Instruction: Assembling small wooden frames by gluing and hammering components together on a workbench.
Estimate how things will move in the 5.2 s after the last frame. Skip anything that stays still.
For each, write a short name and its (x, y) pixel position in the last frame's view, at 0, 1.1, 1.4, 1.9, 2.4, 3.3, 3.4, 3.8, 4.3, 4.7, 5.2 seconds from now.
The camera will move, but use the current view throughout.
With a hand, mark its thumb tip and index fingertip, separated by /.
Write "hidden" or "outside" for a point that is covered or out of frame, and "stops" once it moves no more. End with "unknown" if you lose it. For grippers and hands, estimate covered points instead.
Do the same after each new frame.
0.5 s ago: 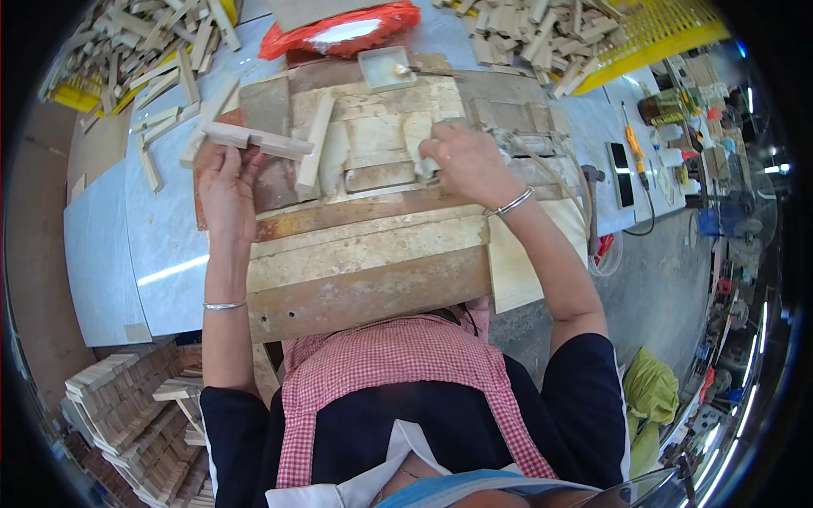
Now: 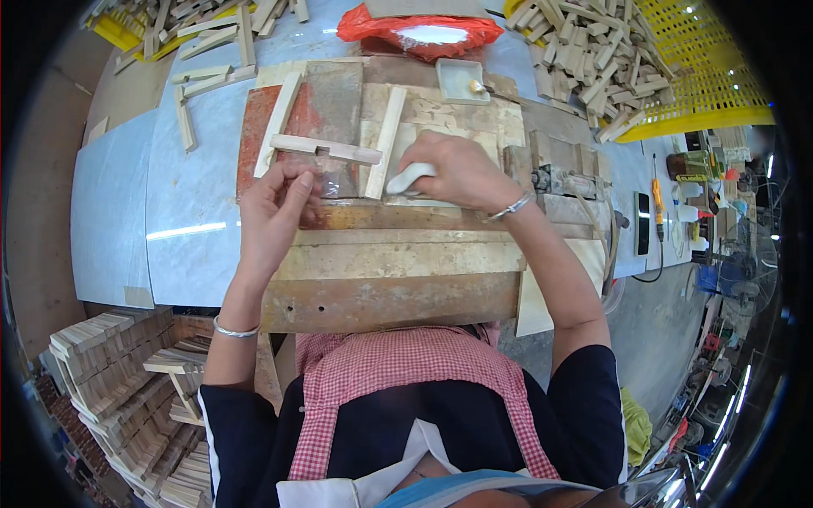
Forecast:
H-shaped wooden frame: (327, 149) (439, 152) (440, 155) (442, 164) (437, 164) (443, 166) stops
small white rag: (409, 179) (549, 244) (544, 243) (542, 239) (490, 173) (555, 189) (579, 238) (568, 270) stops
claw hammer: (616, 237) (616, 237) (616, 237) (616, 237) (616, 237) (616, 237) (616, 237) (616, 237) (641, 226) (504, 153) (438, 169)
left hand: (306, 175)/(309, 171) (447, 167)/(456, 148) (451, 169)/(461, 151) (467, 202)/(461, 160) (468, 231)/(455, 165) (467, 233)/(459, 172) (466, 232)/(459, 171) (462, 229)/(455, 172) (468, 231)/(455, 176) (471, 231)/(457, 176) (470, 235)/(456, 187)
right hand: (420, 178)/(410, 166) (550, 249)/(561, 235) (535, 252)/(548, 231) (538, 244)/(554, 225) (502, 176)/(497, 164) (551, 196)/(554, 183) (571, 239)/(576, 226) (614, 249)/(620, 238) (627, 233)/(628, 233) (515, 183)/(520, 150) (462, 190)/(460, 160)

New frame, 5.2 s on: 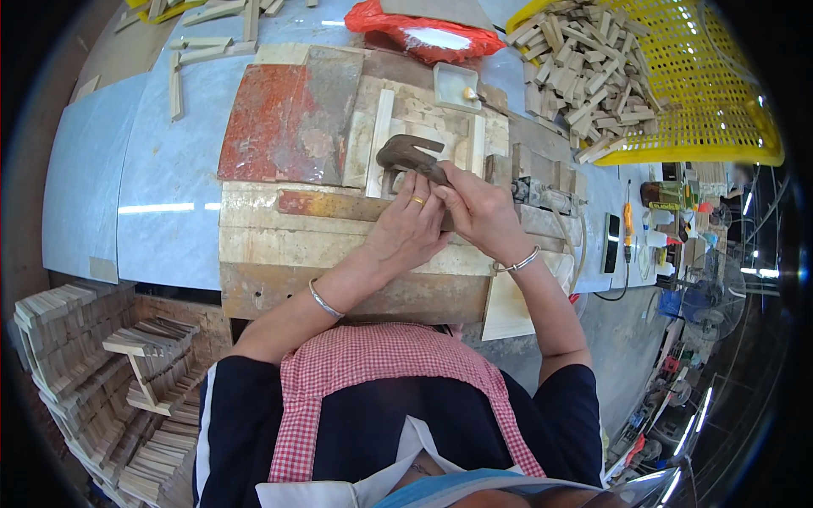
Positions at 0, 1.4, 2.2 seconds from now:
H-shaped wooden frame: (428, 165) (249, 96) (135, 374)
claw hammer: (428, 166) (586, 261) hidden
left hand: (445, 236)/(437, 188) (242, 116)/(237, 103) (133, 363)/(131, 365)
right hand: (446, 190)/(447, 161) (582, 265)/(588, 258) (536, 260)/(552, 240)

